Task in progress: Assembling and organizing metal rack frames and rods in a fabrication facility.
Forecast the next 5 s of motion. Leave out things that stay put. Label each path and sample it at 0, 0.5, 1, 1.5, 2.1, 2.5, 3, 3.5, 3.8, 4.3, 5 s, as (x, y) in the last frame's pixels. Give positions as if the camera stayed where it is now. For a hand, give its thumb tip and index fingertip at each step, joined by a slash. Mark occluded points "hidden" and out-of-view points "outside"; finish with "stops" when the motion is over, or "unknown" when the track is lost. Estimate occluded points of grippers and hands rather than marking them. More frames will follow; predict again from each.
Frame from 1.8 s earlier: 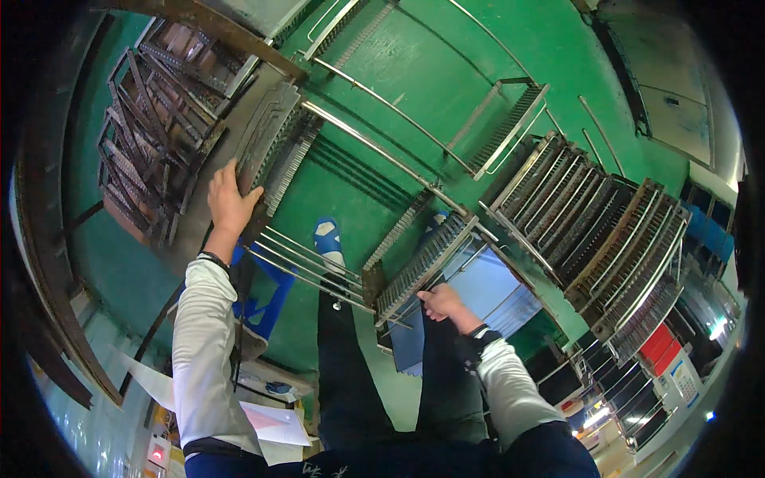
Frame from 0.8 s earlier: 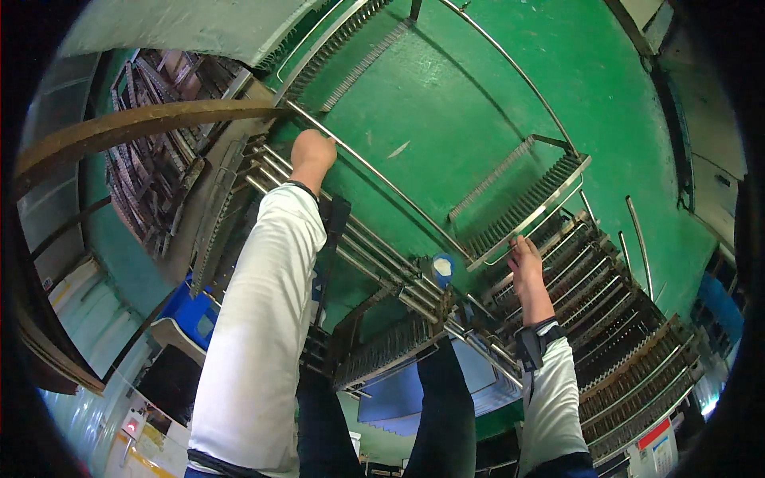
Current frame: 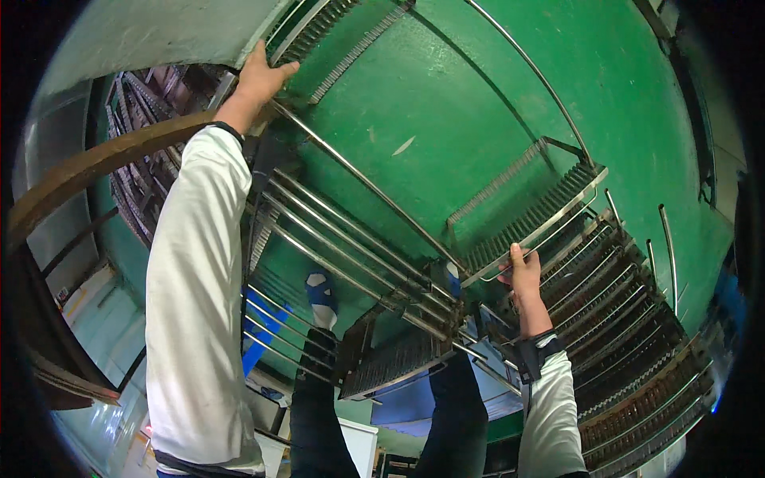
single toothed metal rack frame: (433, 129) (439, 142) (486, 138) (466, 254) hidden hidden hidden hidden hidden (285, 477) (298, 352)
left hand: (301, 62)/(270, 44) (319, 5)/(301, 41) unknown
right hand: (518, 246)/(518, 255) (541, 236)/(535, 249) (529, 270)/(525, 258) (493, 396)/(495, 375) outside outside outside unknown

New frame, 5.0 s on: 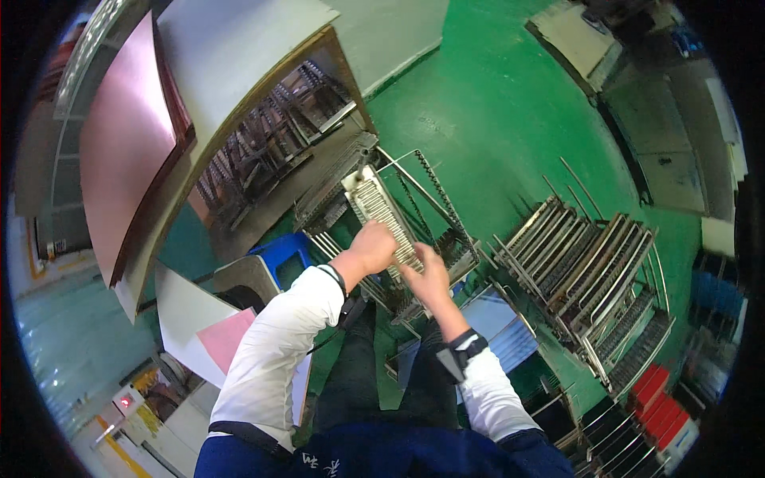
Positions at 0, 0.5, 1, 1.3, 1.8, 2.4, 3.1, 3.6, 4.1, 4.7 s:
single toothed metal rack frame: (400, 227) (403, 228) (417, 222) (415, 230) (389, 246) (390, 240) (390, 235) (381, 234) (429, 240) (649, 341)
left hand: (393, 262)/(386, 254) (395, 219)/(388, 215) (374, 220)/(358, 226) (368, 229)/(362, 236) (341, 224)/(327, 227) (353, 194)/(335, 183) (357, 182)/(341, 172) (348, 176)/(328, 179) (325, 162)/(314, 184) (656, 292)/(648, 308)
right hand: (401, 268)/(414, 252) (420, 248)/(424, 249) (459, 232)/(458, 237) (461, 246)/(457, 252) (444, 284)/(439, 295) (428, 299)/(420, 309) (437, 283)/(429, 292) (432, 282)/(424, 286) (514, 365)/(498, 370) (668, 406)/(659, 408)

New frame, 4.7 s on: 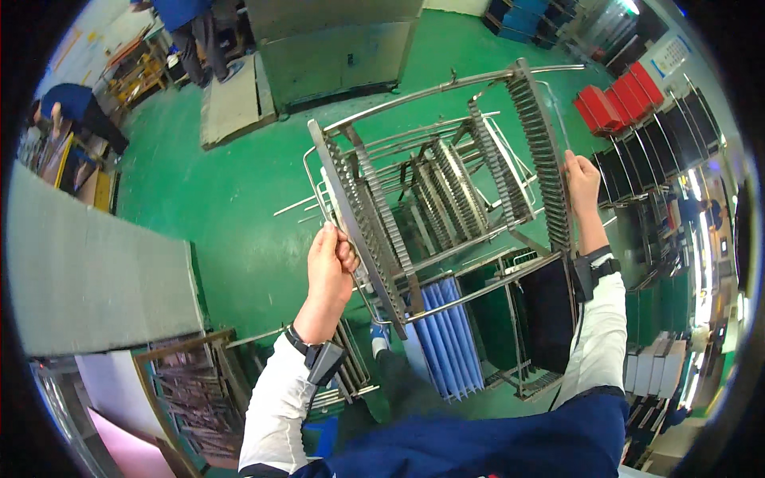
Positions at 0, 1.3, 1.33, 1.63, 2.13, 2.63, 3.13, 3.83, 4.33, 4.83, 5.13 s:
single toothed metal rack frame: (448, 191) (432, 198) (432, 197) (440, 200) (438, 192) (413, 197) stops
nested bunch of metal rack frames: (299, 370) (299, 370) (299, 370) (299, 370) (299, 370) (299, 370) (299, 370) (292, 363) (292, 357) (293, 352) (293, 340)
left hand: (328, 227)/(340, 242) (360, 210)/(355, 219) (360, 210)/(355, 219) (372, 204)/(365, 211) (367, 263)/(354, 265) (286, 402)/(292, 409) (289, 410)/(295, 413) (291, 405)/(290, 405) (297, 396)/(295, 397) (302, 396)/(294, 396) (308, 384)/(299, 384)
right hand: (568, 156)/(563, 172) (514, 169)/(516, 175) (514, 168)/(515, 174) (518, 174)/(520, 181) (508, 201)/(500, 207) (371, 361)/(376, 364) (362, 345)/(373, 346) (342, 330)/(349, 327) (342, 316)/(351, 311) (354, 324)/(364, 328) (358, 309)/(366, 312)

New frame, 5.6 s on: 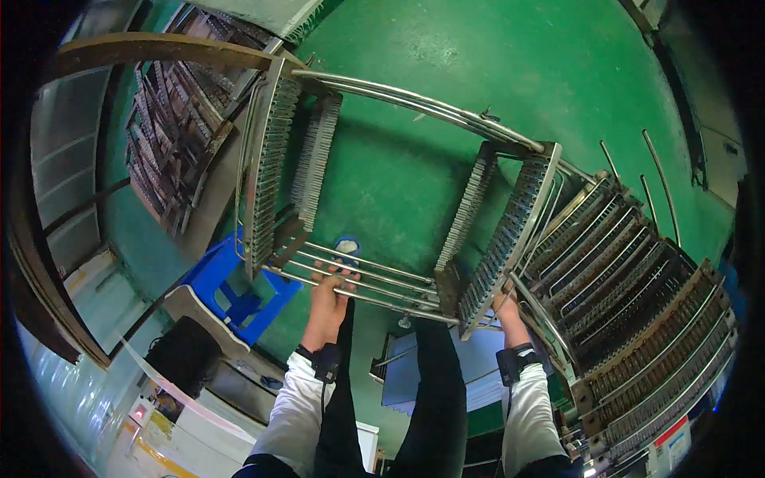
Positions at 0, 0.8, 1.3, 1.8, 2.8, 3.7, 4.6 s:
nested bunch of metal rack frames: (388, 197) (388, 206) (380, 209) (383, 210) (332, 234) (322, 224) (322, 185)
left hand: (342, 283)/(324, 260) (231, 186)/(235, 192) (244, 160)/(245, 152) (247, 172)/(241, 155) (161, 219)/(162, 193) (149, 229)/(161, 215) (130, 244)/(145, 226)
right hand: (496, 282)/(492, 287) (500, 257)/(503, 257) (509, 264)/(495, 266) (487, 294)/(483, 292) (459, 288)/(455, 287) (512, 311)/(520, 307) (596, 204)/(597, 213)

